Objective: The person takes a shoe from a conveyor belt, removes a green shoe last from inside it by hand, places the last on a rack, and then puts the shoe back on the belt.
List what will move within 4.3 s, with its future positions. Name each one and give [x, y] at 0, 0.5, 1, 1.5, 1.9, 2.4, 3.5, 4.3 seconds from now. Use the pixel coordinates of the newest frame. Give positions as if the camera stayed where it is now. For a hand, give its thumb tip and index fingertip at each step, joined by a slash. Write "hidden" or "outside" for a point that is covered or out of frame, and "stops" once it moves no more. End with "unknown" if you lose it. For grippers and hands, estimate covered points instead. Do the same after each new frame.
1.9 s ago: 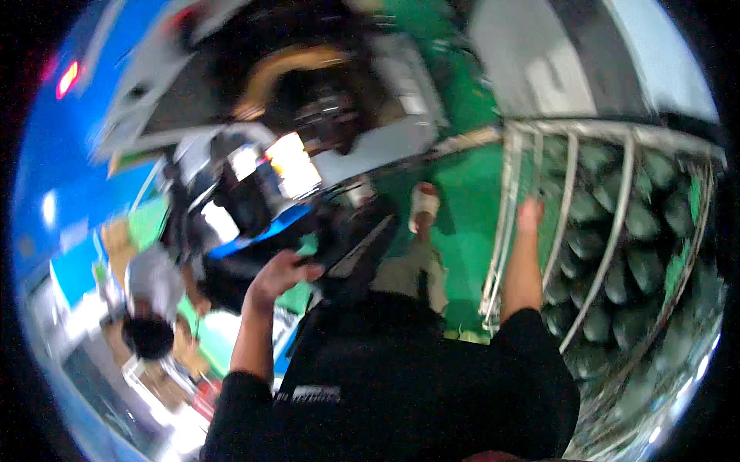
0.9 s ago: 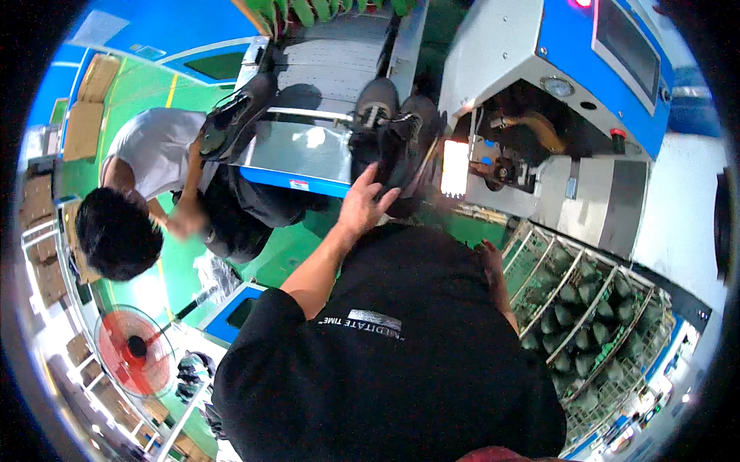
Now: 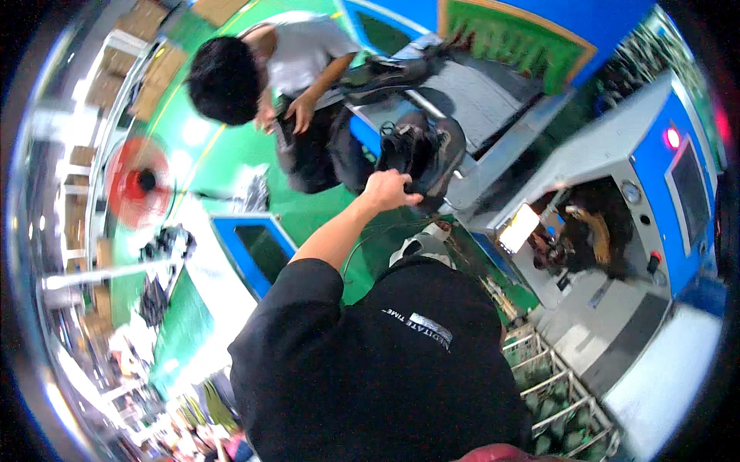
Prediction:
black and grey sneaker: [439, 162] [254, 272] [197, 328] [197, 328] hidden hidden hidden hidden
black and grey sneaker: [404, 146] [228, 279] [186, 318] [186, 318] hidden hidden hidden hidden
black and grey sneaker: [384, 77] [384, 77] [384, 77] [394, 73] [396, 79] [409, 119] [435, 150] [439, 142]
green shoe last: hidden hidden hidden hidden [381, 86] [403, 132] [431, 173] [437, 160]
left hand: [419, 200]/[405, 184] [259, 308]/[243, 299] [310, 248]/[307, 248] [387, 93]/[367, 72] [386, 103]/[368, 92] [409, 146]/[392, 141] [415, 175]/[417, 174] [421, 199]/[446, 193]
right hand: [498, 291]/[498, 285] [484, 249]/[482, 242] [487, 256]/[486, 250] [489, 297]/[490, 293] [476, 320]/[477, 319] [490, 288]/[495, 283] [452, 177]/[452, 169] [461, 220]/[466, 221]

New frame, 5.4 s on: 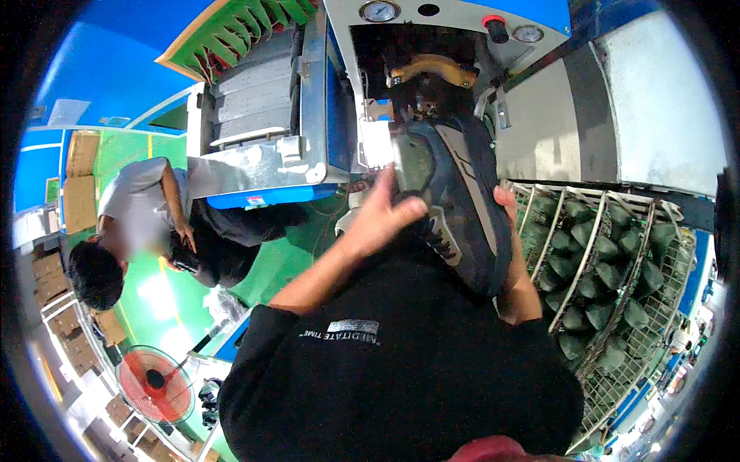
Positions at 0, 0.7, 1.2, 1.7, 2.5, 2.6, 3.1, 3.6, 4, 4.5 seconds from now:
black and grey sneaker: [462, 202] [467, 135] [446, 138] [437, 128] [432, 200] [426, 230] [410, 242] [420, 239] [404, 262] [411, 241]
green shoe last: [416, 165] [418, 97] hidden hidden [424, 119] [424, 119] [429, 138] [479, 272] [516, 264] hidden
left hand: [421, 202]/[401, 159] [451, 161]/[447, 175] [442, 163]/[446, 161] [379, 180]/[387, 185] [407, 171]/[430, 202] [411, 188]/[428, 226] [410, 244]/[410, 228] [403, 248]/[399, 224] [388, 283]/[382, 264] [377, 241]/[376, 225]
right hand: [499, 186]/[463, 174] [463, 116]/[495, 87] [435, 123]/[471, 83] [435, 110]/[470, 74] [434, 248]/[463, 215] [442, 272]/[470, 237] [422, 151]/[436, 130] [461, 281]/[479, 279] [517, 262]/[520, 278] [497, 263]/[492, 263]

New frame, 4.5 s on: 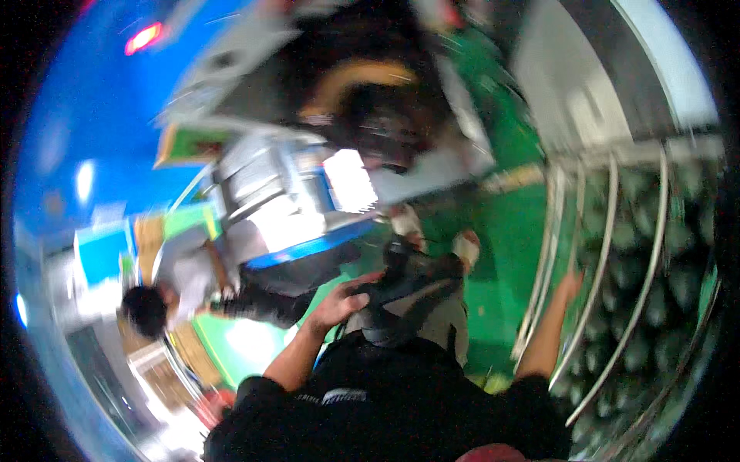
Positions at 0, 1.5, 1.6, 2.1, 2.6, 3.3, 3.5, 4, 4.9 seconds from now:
black and grey sneaker: [410, 295] [287, 206] [284, 208] [281, 218] stops
black and grey sneaker: [209, 309] [209, 309] [209, 309] [244, 229] [236, 301] [268, 357] [346, 341] [379, 289] [317, 200]
green shoe last: hidden [249, 250] [249, 250] [259, 244] [231, 346] [329, 278] [386, 214] [406, 194] hidden
left hand: [366, 302]/[377, 279] [274, 250]/[270, 249] [267, 249]/[257, 252] [272, 240]/[266, 240] [221, 338]/[227, 321] [322, 274]/[335, 265] [392, 303]/[395, 271] [393, 274]/[386, 256] [414, 192]/[438, 202]
right hand: [566, 273]/[560, 274] [321, 215]/[338, 220] [316, 218]/[334, 223] [350, 226]/[347, 215] [375, 212]/[362, 200] [407, 309]/[425, 221] [493, 237]/[473, 236] [503, 236]/[486, 217] [387, 153]/[397, 78]

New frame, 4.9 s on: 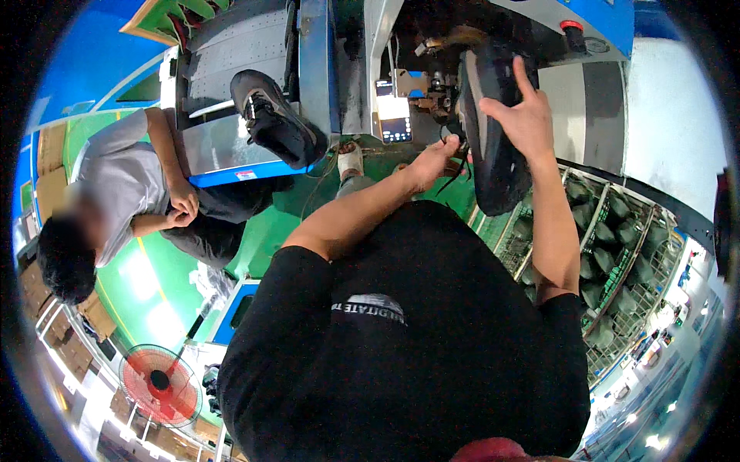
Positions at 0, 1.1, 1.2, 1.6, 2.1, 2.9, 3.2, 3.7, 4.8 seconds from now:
black and grey sneaker: [497, 129] [488, 111] [491, 110] [498, 141] [496, 141] [501, 201] [471, 236] [417, 196] [462, 232]
green shoe last: hidden hidden hidden [469, 76] [469, 76] [469, 76] [469, 76] [480, 125] [475, 282]
left hand: [456, 134]/[465, 149] [396, 157]/[395, 166] [395, 159]/[391, 163] [428, 165]/[417, 153] [430, 165]/[409, 143] [448, 159]/[466, 182] [466, 198]/[461, 222] [429, 193]/[418, 200] [464, 220]/[448, 221]
right hand: [486, 104]/[518, 61] [471, 90]/[506, 55] [473, 94]/[512, 61] [481, 135]/[531, 107] [480, 132]/[531, 106] [491, 230]/[523, 205] [514, 248]/[539, 212] [491, 172]/[490, 152] [463, 275]/[465, 291]

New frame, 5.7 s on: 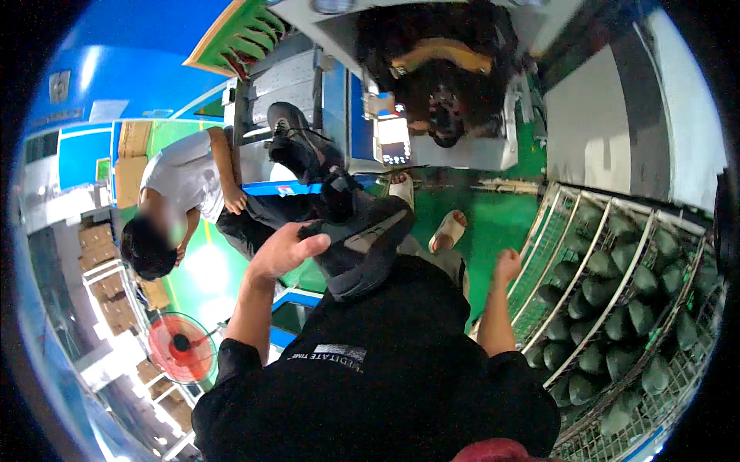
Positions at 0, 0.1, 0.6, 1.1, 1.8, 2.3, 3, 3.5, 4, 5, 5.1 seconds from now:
black and grey sneaker: [301, 141] [301, 141] [301, 141] [290, 145] [278, 169] [260, 349] [259, 412] hidden hidden hidden hidden
black and grey sneaker: [361, 240] [331, 239] [253, 150] [325, 124] [317, 146] [279, 331] [275, 404] hidden hidden hidden hidden
left hand: [326, 241]/[319, 241] [294, 248]/[292, 232] [208, 212]/[227, 190] [341, 172]/[330, 168] [322, 199]/[309, 196] [293, 344]/[287, 347] [354, 253]/[353, 254] [318, 211]/[322, 215] [302, 184]/[307, 188] [335, 229]/[333, 228] [318, 214]/[321, 218]
right hand: [508, 249]/[508, 249] [477, 222]/[483, 214] [422, 178]/[410, 161] [427, 155]/[427, 135] [446, 179]/[449, 172] [463, 177]/[462, 174] [442, 201]/[441, 188] [416, 166]/[405, 143] [434, 177]/[434, 173] [470, 223]/[473, 225] [474, 224]/[476, 225]

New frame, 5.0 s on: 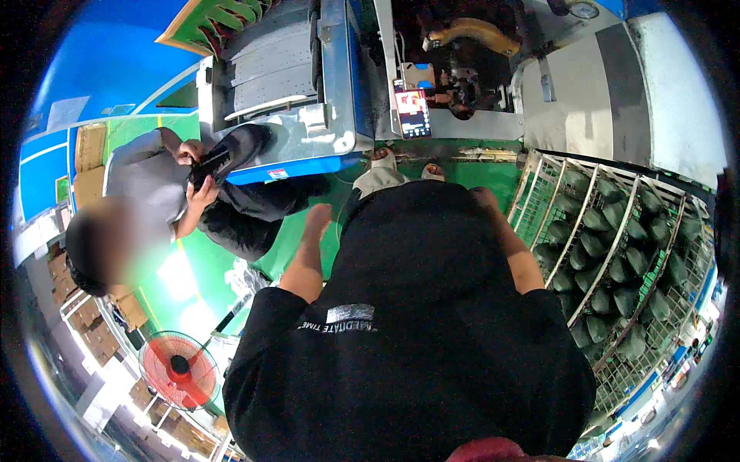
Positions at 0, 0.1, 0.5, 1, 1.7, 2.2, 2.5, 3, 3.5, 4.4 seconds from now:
black and grey sneaker: [229, 156] [229, 156] [229, 156] [229, 156] [229, 156] [229, 156] [229, 156] [229, 156] [229, 156] [271, 142]
left hand: [329, 211]/[326, 211] [313, 198]/[315, 202] [238, 185]/[245, 188] [224, 169]/[238, 170] [344, 177]/[346, 183] [326, 183]/[329, 191] [327, 201]/[328, 210] [346, 200]/[348, 201] [352, 193]/[350, 201] [272, 170]/[240, 153]

